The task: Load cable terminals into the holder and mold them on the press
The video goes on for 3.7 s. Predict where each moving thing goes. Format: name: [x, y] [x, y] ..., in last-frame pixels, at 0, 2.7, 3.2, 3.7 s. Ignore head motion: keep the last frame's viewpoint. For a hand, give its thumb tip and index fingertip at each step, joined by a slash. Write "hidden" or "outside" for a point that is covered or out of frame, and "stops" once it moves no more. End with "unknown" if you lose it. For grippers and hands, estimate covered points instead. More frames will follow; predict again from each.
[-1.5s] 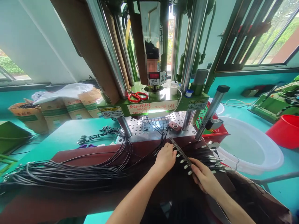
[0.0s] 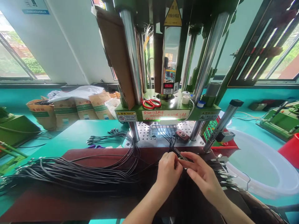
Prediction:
bunch of black cables with metal terminals: [173, 168] [173, 162] stops
bunch of black cables with molded plugs: [169, 137] [171, 140] [170, 137] [174, 142]
left hand: [174, 162]/[177, 165] [169, 133]/[171, 134] [166, 128]/[171, 129] [175, 132]/[181, 133]

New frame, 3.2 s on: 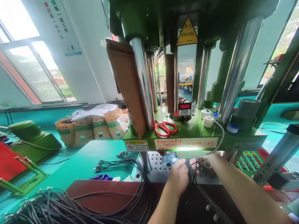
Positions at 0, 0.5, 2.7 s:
long metal terminal holder bar: [212, 203] [212, 203] outside
bunch of black cables with metal terminals: [199, 213] [199, 213] outside
bunch of black cables with molded plugs: [191, 171] [201, 185] [131, 215]
left hand: [184, 159]/[192, 160] [199, 168]/[208, 171] outside/[126, 214]

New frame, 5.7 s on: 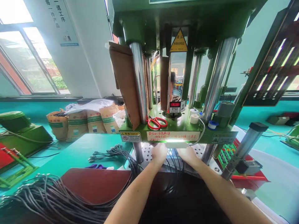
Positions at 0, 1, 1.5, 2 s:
left hand: [165, 146]/[164, 146] [171, 147]/[172, 146] [172, 147]/[173, 146] [173, 152]/[172, 147]
right hand: [177, 147]/[177, 145] [172, 145]/[173, 143] [170, 146]/[171, 145] [175, 150]/[175, 150]

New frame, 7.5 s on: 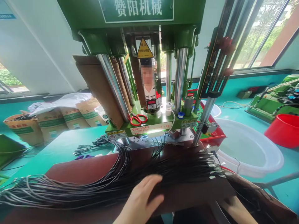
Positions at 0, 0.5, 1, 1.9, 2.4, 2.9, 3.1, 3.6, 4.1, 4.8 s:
bunch of black cables with metal terminals: hidden [174, 165] [172, 157] [202, 169] [203, 167] [207, 164] [208, 166] [211, 170] [217, 169] [219, 177]
left hand: [158, 198]/[160, 181] [171, 175]/[169, 171] [167, 168]/[164, 165] [196, 162]/[193, 168] [197, 162]/[193, 168] [201, 159]/[199, 167] [203, 159]/[202, 166] [208, 168]/[207, 175] [217, 170]/[216, 177] [222, 182]/[219, 189]
right hand: [217, 195]/[213, 183] [227, 205]/[220, 187] outside/[194, 202] [210, 161]/[210, 164] [222, 156]/[220, 156] [219, 160]/[213, 160] [221, 161]/[216, 158] [226, 163]/[225, 165] [226, 167]/[225, 171] [227, 166]/[218, 164]

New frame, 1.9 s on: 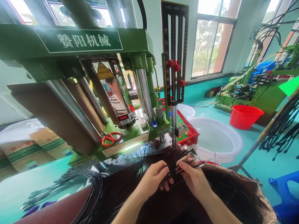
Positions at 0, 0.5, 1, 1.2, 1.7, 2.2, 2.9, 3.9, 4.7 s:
bunch of black cables with metal terminals: [175, 172] [176, 170] [178, 166] [180, 167] [184, 170] [188, 168] [190, 175] [180, 181] [177, 184]
left hand: [170, 167]/[168, 174] [170, 167]/[169, 174] [173, 162]/[173, 171] [174, 162]/[176, 169] [180, 169]/[181, 176] [188, 169]/[189, 175] [192, 178]/[192, 187] [180, 181]/[189, 194] [182, 181]/[187, 187]
right hand: [180, 162]/[181, 165] [188, 155]/[188, 155] [186, 159]/[183, 160] [188, 159]/[185, 157] [193, 159]/[193, 161] [194, 163]/[194, 167] [194, 162]/[188, 163] [186, 173]/[175, 159] [175, 189]/[160, 171]

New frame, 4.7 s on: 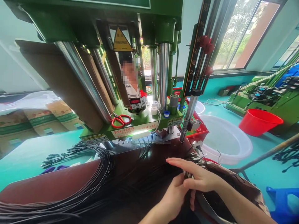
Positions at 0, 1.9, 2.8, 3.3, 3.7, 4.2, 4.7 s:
bunch of black cables with metal terminals: [187, 179] [175, 178] [172, 172] [171, 171] [170, 170] [166, 169] [165, 170]
left hand: [192, 176]/[195, 183] [185, 175]/[181, 179] [183, 170]/[179, 178] unknown
right hand: [186, 184]/[170, 162] [185, 169]/[178, 162] [185, 170]/[179, 162] [188, 167]/[182, 159] [186, 169]/[179, 160] [186, 170]/[180, 161] [184, 173]/[177, 163]

